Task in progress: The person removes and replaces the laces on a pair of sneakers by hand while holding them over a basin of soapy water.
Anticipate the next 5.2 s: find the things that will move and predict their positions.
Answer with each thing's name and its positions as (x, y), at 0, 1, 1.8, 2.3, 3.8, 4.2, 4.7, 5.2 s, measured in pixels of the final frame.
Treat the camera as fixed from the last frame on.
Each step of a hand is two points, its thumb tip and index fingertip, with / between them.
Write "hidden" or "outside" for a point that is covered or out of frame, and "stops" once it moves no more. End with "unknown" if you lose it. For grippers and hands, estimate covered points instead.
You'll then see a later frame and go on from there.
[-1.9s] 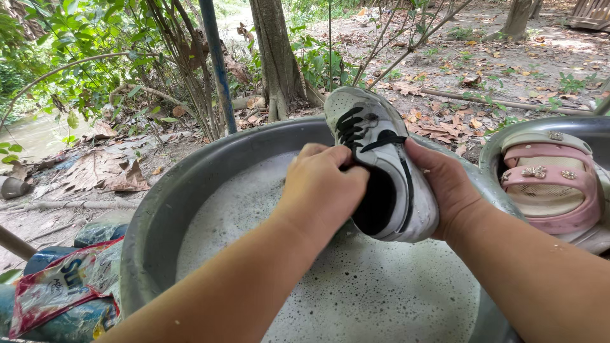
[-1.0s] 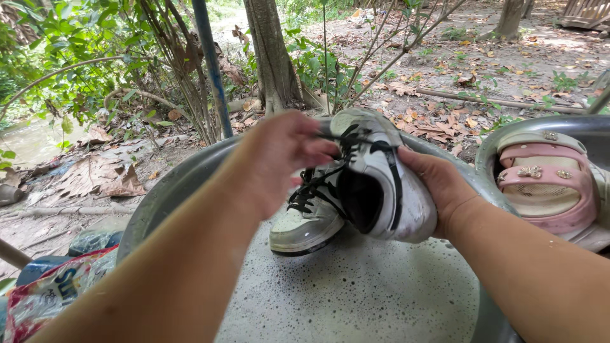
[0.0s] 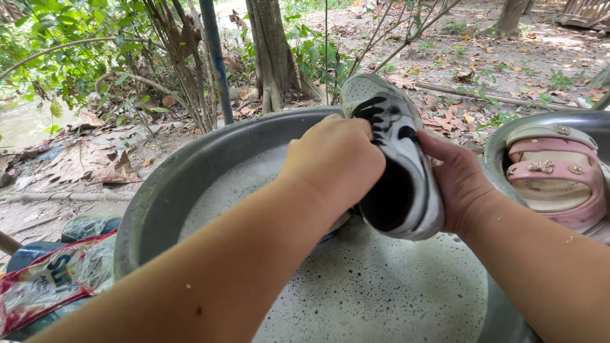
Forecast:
white and black sneaker: (395, 157) (384, 173) (388, 171) (388, 172) (390, 170) (397, 160) (426, 152) (393, 155)
black shoelace: (370, 116) (350, 153) (349, 142) (351, 152) (360, 127) (377, 118) (368, 145) (372, 112)
left hand: (362, 151)/(365, 152) (338, 164)/(326, 176) (295, 109)/(285, 119) (314, 160)/(309, 155) (352, 156)/(354, 154) (369, 145)/(369, 138) (324, 139)/(318, 152) (353, 143)/(363, 130)
right hand: (418, 131)/(380, 150) (404, 143)/(379, 160) (409, 141)/(384, 156) (408, 144)/(385, 158) (407, 142)/(379, 158) (419, 131)/(383, 147) (461, 131)/(430, 131) (419, 126)/(382, 137)

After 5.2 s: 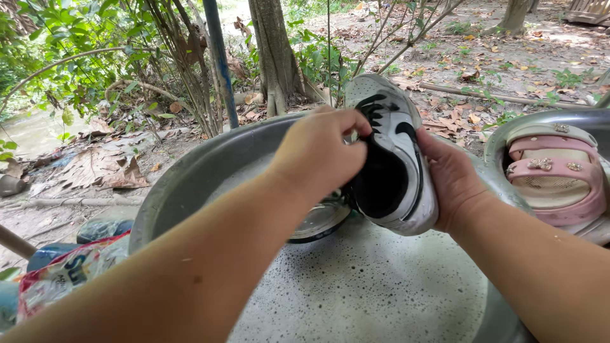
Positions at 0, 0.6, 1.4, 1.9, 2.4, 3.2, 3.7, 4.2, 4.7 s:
white and black sneaker: (393, 156) (394, 159) (391, 162) (381, 172) (387, 171) (391, 149) (397, 164) (390, 164) (389, 165)
black shoelace: (370, 114) (372, 115) (358, 138) (342, 149) (336, 151) (365, 118) (376, 120) (367, 128) (367, 128)
left hand: (352, 145)/(362, 132) (360, 136)/(366, 128) (340, 145)/(336, 156) (302, 123)/(301, 130) (227, 132)/(244, 130) (283, 164)/(271, 172) (367, 151)/(370, 146) (366, 158)/(368, 149) (359, 156)/(366, 148)
right hand: (417, 127)/(382, 139) (413, 130)/(379, 147) (412, 133)/(385, 148) (397, 141)/(373, 160) (406, 143)/(383, 159) (424, 129)/(383, 143) (419, 130)/(378, 148) (414, 135)/(383, 150) (412, 136)/(376, 153)

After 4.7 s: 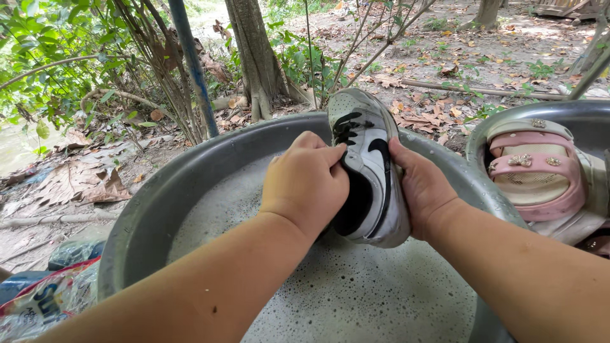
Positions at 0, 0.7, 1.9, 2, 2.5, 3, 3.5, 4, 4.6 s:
white and black sneaker: (370, 168) (366, 163) (371, 159) (372, 162) (368, 162) (385, 144) (368, 163) (364, 175) (363, 183)
black shoelace: (344, 131) (333, 147) (344, 119) (339, 127) (338, 132) (360, 125) (346, 127) (329, 146) (317, 160)
left hand: (337, 161)/(344, 152) (314, 146)/(304, 159) (337, 170)/(342, 151) (346, 172)/(345, 162) (337, 183)/(337, 171) (289, 157)/(287, 157) (337, 149)/(340, 145) (315, 163)/(312, 165) (274, 146)/(268, 152)
right hand: (391, 137)/(357, 156) (389, 141)/(373, 138) (396, 130)/(359, 153) (395, 130)/(358, 150) (393, 136)/(365, 147) (419, 118)/(385, 126) (396, 134)/(365, 146) (383, 143)/(355, 166) (374, 149)/(353, 170)

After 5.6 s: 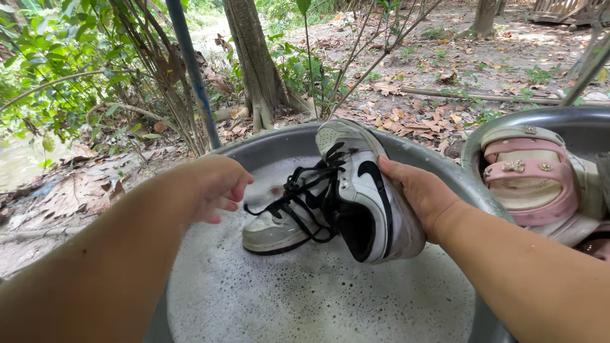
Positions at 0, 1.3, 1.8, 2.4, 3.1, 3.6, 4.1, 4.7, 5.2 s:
white and black sneaker: (370, 191) (377, 168) (378, 177) (370, 183) stops
black shoelace: (322, 173) (350, 131) (349, 138) (336, 152) (330, 151) (319, 161) (343, 140) (342, 147) (338, 149)
left hand: (239, 181)/(243, 180) (339, 166)/(339, 150) (344, 167)/(351, 158) (314, 145)/(314, 166) (285, 131)/(290, 143) (233, 159)/(249, 169) (323, 159)/(335, 146) (344, 166)/(341, 163) (344, 167)/(338, 166)
right hand: (382, 159)/(364, 175) (407, 138)/(367, 158) (399, 143)/(369, 160) (386, 154)/(359, 170) (390, 156)/(364, 167) (389, 156)/(371, 160) (396, 149)/(369, 162) (391, 152)/(367, 167) (388, 153)/(364, 171)

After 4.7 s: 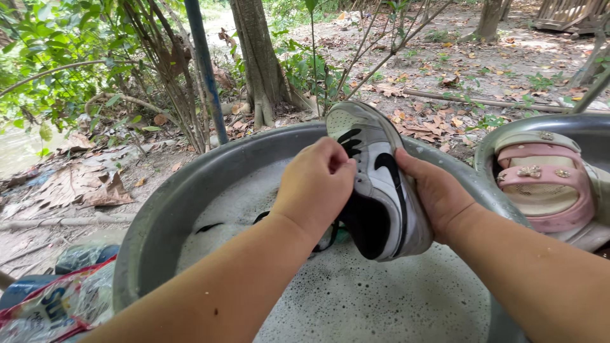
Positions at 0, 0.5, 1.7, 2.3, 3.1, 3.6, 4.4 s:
white and black sneaker: (377, 181) (378, 181) (374, 176) (379, 180) (370, 193) (373, 193) (374, 190)
black shoelace: (349, 145) (345, 146) (347, 131) (360, 133) (348, 150) (339, 153) (338, 153)
left hand: (351, 164)/(347, 161) (351, 165)/(344, 164) (347, 172)/(342, 159) (357, 166)/(360, 144) (343, 164)/(332, 171) (312, 144)/(326, 142) (295, 133)/(288, 144)
right hand: (398, 151)/(373, 166) (395, 152)/(370, 169) (394, 143)/(363, 160) (400, 140)/(359, 161) (385, 151)/(353, 172) (382, 152)/(356, 173) (387, 148)/(358, 173)

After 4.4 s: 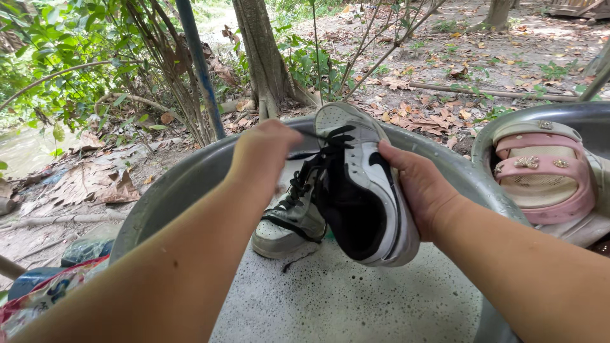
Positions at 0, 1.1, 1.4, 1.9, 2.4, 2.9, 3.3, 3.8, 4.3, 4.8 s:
white and black sneaker: (366, 185) (366, 186) (363, 191) (363, 199) (372, 180) (364, 172) (365, 178) (364, 180) (372, 167) (366, 174)
black shoelace: (330, 149) (337, 145) (328, 148) (307, 169) (337, 143) (341, 128) (332, 140) (333, 138) (345, 131) (341, 130)
left hand: (287, 128)/(279, 139) (320, 159)/(327, 139) (300, 140)/(305, 145) (246, 152)/(243, 159) (249, 180)/(264, 170) (326, 150)/(329, 141) (328, 163)/(328, 149) (329, 161)/(330, 160) (255, 170)/(253, 165) (337, 147)/(343, 143)
right hand: (379, 142)/(350, 169) (377, 143)/(351, 162) (371, 150)/(348, 170) (364, 159)/(347, 176) (391, 136)/(356, 164) (389, 133)/(353, 146) (380, 141)/(350, 156) (378, 141)/(352, 153) (401, 128)/(367, 139) (386, 137)/(353, 152)

